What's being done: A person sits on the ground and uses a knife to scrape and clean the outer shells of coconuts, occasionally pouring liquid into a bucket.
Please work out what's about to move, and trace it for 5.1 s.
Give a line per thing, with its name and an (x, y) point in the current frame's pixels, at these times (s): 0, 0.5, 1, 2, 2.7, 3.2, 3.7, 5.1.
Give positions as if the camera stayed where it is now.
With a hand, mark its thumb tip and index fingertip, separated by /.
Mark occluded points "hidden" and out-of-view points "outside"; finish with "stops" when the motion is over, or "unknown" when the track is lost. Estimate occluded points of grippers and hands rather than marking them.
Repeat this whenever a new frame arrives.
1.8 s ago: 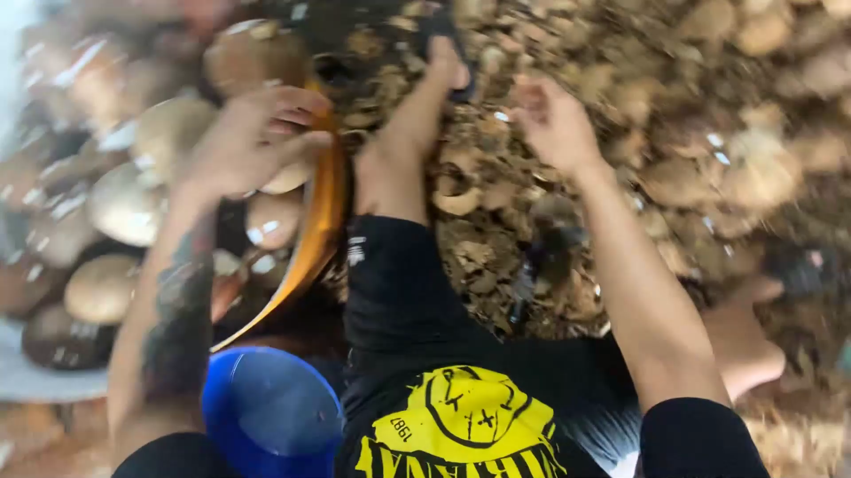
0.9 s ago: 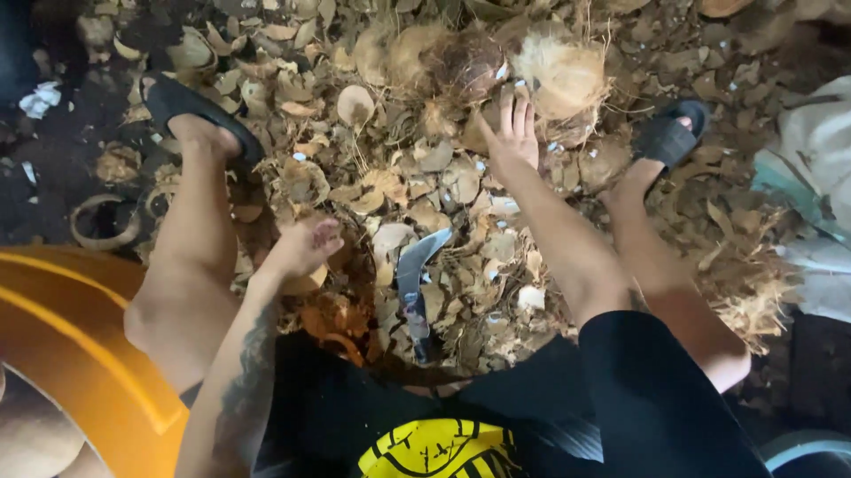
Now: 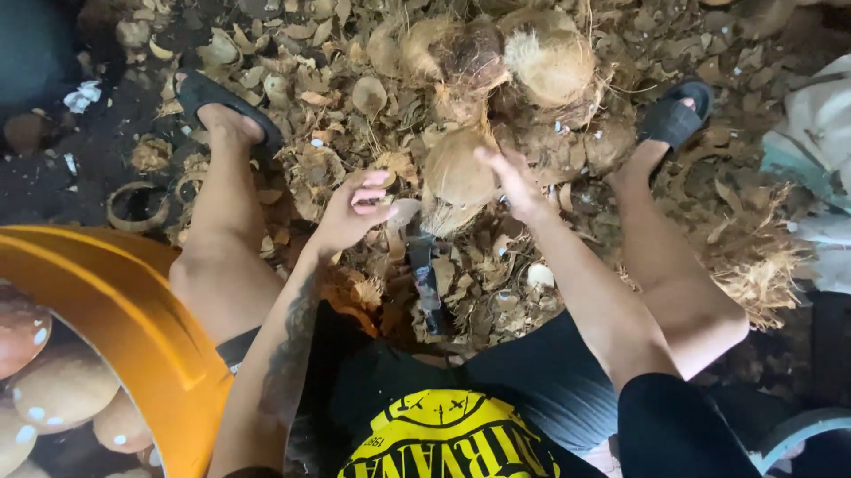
brown coconut: (460, 169) (412, 251) (411, 289) (416, 271) (436, 267) (398, 259) (353, 235) (352, 251)
curved knife with dark handle: (424, 276) (424, 276) (424, 276) (424, 276) (424, 276) (424, 276) (424, 276) (519, 369)
left hand: (395, 210)/(385, 172) (395, 218)/(412, 222) (407, 239)/(434, 268) (404, 249)/(414, 242) (403, 244)/(421, 234) (347, 257)/(417, 200) (309, 209)/(348, 203) (321, 234)/(345, 231)
right hand: (480, 153)/(492, 149) (421, 236)/(420, 224) (441, 226)/(429, 281) (374, 275)/(383, 274) (740, 218)/(704, 201) (723, 256)/(741, 248) (540, 253)/(530, 267) (415, 380)/(416, 389)

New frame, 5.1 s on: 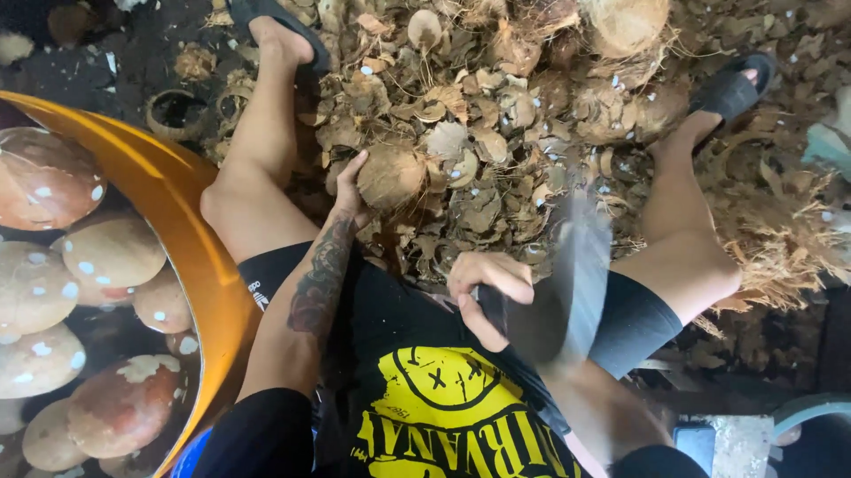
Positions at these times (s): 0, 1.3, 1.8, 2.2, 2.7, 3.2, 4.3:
brown coconut: (390, 177) (389, 183) (388, 183) (399, 183) (380, 178) outside outside
curved knife with dark handle: (565, 292) (455, 243) (462, 243) (504, 268) (493, 195) (118, 348) outside
left hand: (362, 152)/(384, 156) (356, 145)/(385, 150) (354, 150)/(380, 150) (364, 159)/(385, 158) (341, 150)/(373, 145) outside outside
right hand: (455, 291)/(453, 300) (460, 291)/(467, 299) (461, 287)/(467, 298) (473, 273)/(471, 282) (472, 284)/(477, 298) (265, 434)/(262, 430) outside

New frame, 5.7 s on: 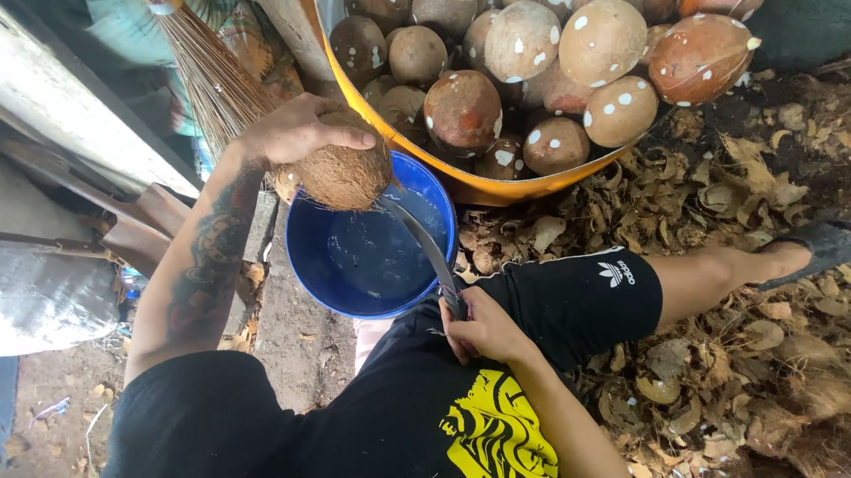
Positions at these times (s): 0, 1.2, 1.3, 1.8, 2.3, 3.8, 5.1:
brown coconut: (342, 165) (344, 165) (343, 165) (341, 166) (340, 168) (678, 387) (651, 382)
curved knife with dark handle: (429, 248) (431, 251) (428, 250) (426, 251) (424, 252) outside (637, 458)
left hand: (378, 138)/(363, 134) (386, 146)/(357, 124) (385, 149)/(355, 125) (385, 151)/(353, 123) (384, 153)/(350, 125) (726, 376)/(691, 370) (671, 382)/(685, 374)
right hand: (440, 333)/(447, 350) (446, 337)/(451, 353) (445, 338)/(449, 351) (442, 339)/(445, 355) (439, 338)/(443, 354) outside (607, 459)/(592, 476)

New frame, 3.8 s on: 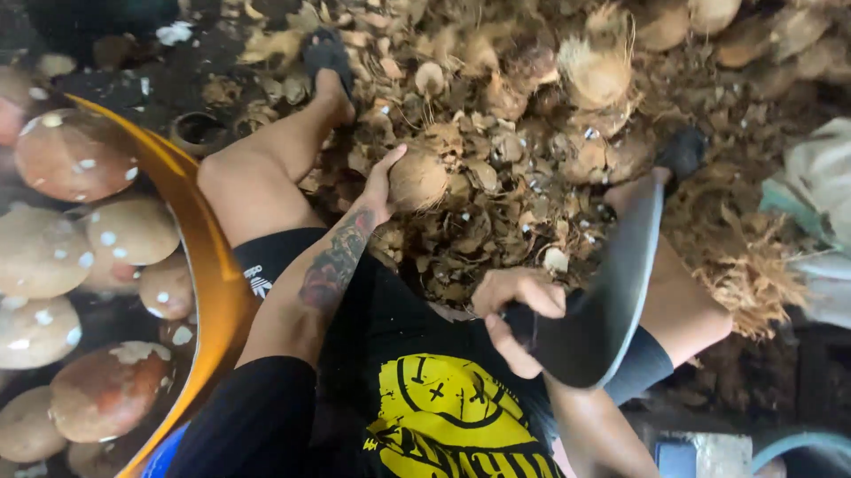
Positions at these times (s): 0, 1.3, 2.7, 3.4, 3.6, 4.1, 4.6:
brown coconut: (416, 179) (413, 198) (402, 185) (409, 185) (400, 187) stops
curved knife with dark handle: (609, 305) (466, 241) (573, 226) (478, 240) (461, 231) (474, 235) (460, 258)
left hand: (400, 144)/(409, 157) (412, 182)/(414, 162) (380, 155)/(398, 165) (390, 150)/(403, 163) (377, 154)/(399, 157) stops
right hand: (482, 313)/(488, 308) (461, 271)/(470, 293) (488, 246)/(492, 252) (466, 257)/(465, 255) (466, 276)/(473, 286) (467, 273)/(474, 288) (455, 274)/(457, 279)

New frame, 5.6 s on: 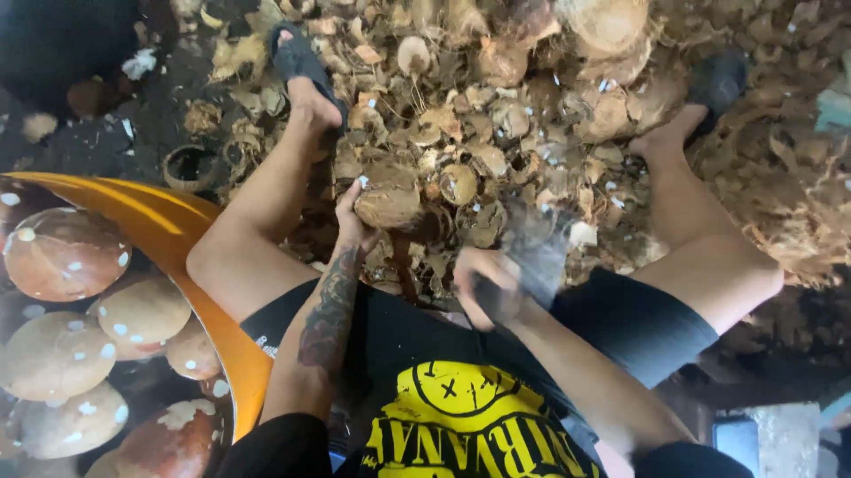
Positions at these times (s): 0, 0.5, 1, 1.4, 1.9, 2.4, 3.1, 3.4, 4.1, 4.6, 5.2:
brown coconut: (387, 198) (381, 206) (382, 203) (377, 206) (376, 215) (375, 205) (374, 199) (386, 200) (367, 194) (379, 201) (385, 203)
curved knife with dark handle: (525, 270) (582, 296) (520, 231) (460, 217) (458, 230) (454, 233) (454, 223) (440, 247) (466, 264) (456, 260) (459, 242)
left hand: (350, 177)/(375, 179) (346, 175)/(374, 176) (356, 172)/(382, 174) (344, 179)/(369, 173) (346, 183)/(380, 174) (335, 184)/(370, 173) (336, 176)/(364, 171) (356, 180)/(375, 179) (327, 175)/(359, 163) (340, 174)/(368, 171) (354, 175)/(377, 178)
right hand: (459, 282)/(456, 282) (451, 284)/(460, 279) (458, 286)/(459, 292) (470, 280)/(476, 282) (467, 286)/(479, 301) (467, 290)/(475, 298) (460, 287)/(460, 289) (439, 285)/(446, 248) (456, 290)/(453, 289) (455, 288)/(453, 290) (458, 287)/(461, 295)

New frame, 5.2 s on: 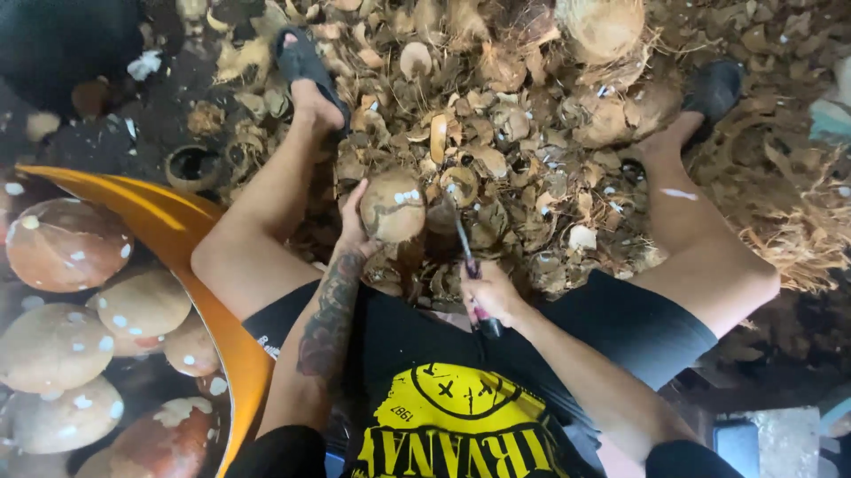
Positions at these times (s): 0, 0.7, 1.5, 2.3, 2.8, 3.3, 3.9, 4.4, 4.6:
curved knife with dark handle: (465, 246) (529, 226) (461, 261) (470, 249) (446, 249) (439, 243) (455, 254) (436, 241) (443, 242)
right hand: (463, 291)/(466, 299) (470, 272)/(476, 283) (458, 287)/(459, 296) (465, 290)/(468, 300) (452, 288)/(456, 297) (458, 287)/(457, 288) (464, 287)/(464, 288) (455, 286)/(457, 281) (452, 301)/(457, 310)

